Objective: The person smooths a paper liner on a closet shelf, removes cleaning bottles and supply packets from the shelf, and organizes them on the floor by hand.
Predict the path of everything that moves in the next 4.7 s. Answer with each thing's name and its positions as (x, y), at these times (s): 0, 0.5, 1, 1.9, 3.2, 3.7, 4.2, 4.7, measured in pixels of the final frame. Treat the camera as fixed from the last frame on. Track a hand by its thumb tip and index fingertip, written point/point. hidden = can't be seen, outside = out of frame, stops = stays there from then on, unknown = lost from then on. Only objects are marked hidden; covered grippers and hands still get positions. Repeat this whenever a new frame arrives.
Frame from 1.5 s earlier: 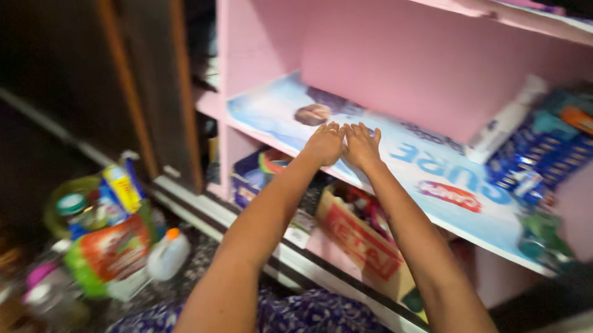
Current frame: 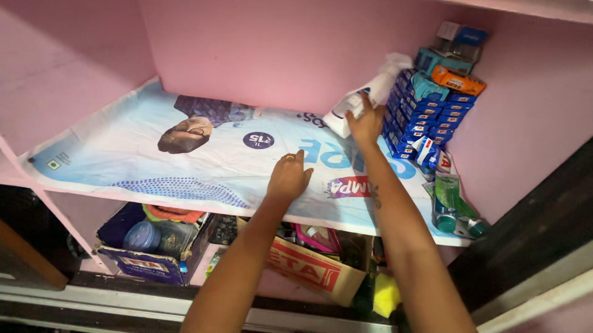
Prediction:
white spray bottle: (361, 104) (280, 106) outside hidden hidden hidden hidden hidden
left hand: (311, 171)/(300, 155) (296, 161)/(291, 139) outside unknown
right hand: (348, 113)/(364, 92) (282, 123)/(289, 96) (26, 248)/outside unknown

